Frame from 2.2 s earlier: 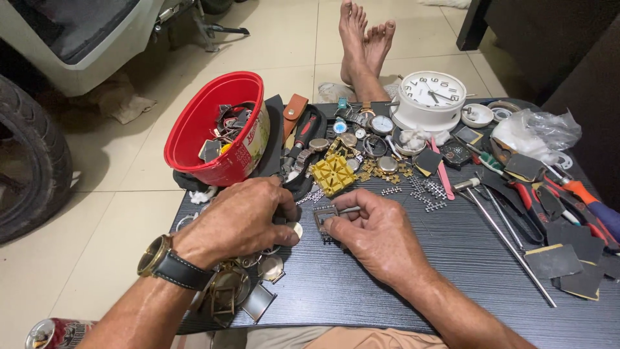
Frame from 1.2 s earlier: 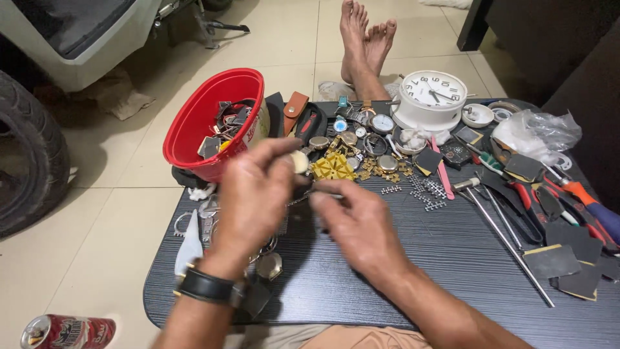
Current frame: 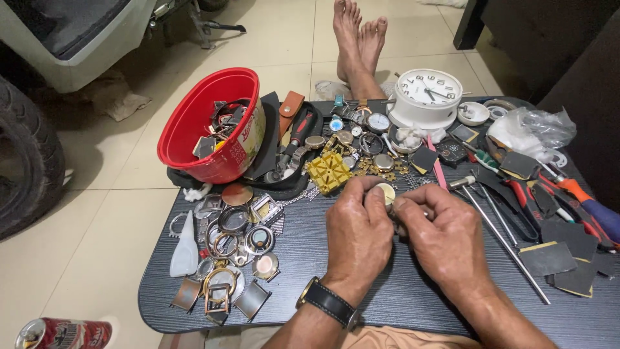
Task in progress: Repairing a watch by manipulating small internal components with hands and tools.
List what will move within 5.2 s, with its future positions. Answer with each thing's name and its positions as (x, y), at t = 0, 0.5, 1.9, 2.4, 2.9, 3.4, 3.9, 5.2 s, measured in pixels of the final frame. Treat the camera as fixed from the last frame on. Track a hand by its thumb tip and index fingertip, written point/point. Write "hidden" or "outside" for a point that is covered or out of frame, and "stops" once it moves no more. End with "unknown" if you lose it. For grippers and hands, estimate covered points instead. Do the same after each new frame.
small round pale gold watch disc: (386, 194) (390, 189) (396, 191) (397, 189) (396, 187) (398, 190) stops
rectangular steel watch case: (398, 223) (401, 217) (408, 218) (406, 212) stops
left hand: (377, 196)/(381, 185) (384, 191)/(385, 181) (395, 193)/(397, 187) (390, 187)/(396, 172) (387, 186)/(392, 177) (390, 188)/(396, 180) stops
right hand: (402, 207)/(398, 210) (403, 206)/(398, 211) (413, 204)/(407, 199) (414, 203)/(413, 203) (414, 205)/(413, 208) stops

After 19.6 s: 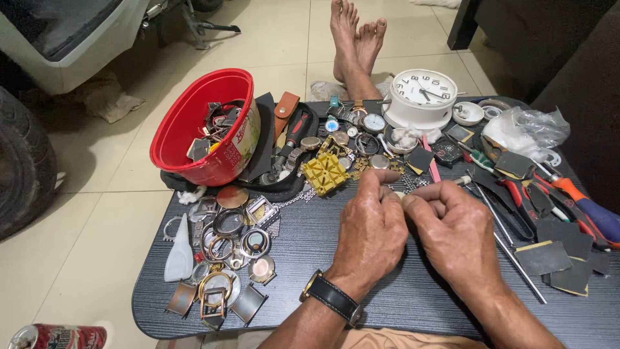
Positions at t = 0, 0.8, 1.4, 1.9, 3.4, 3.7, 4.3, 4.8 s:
small round pale gold watch disc: (399, 196) (385, 184) (386, 187) (388, 190) (395, 194) stops
left hand: (390, 200)/(394, 177) (382, 193)/(382, 174) (380, 193)/(389, 174) (382, 196)/(391, 176) (387, 198)/(395, 184) (390, 201)/(398, 186) stops

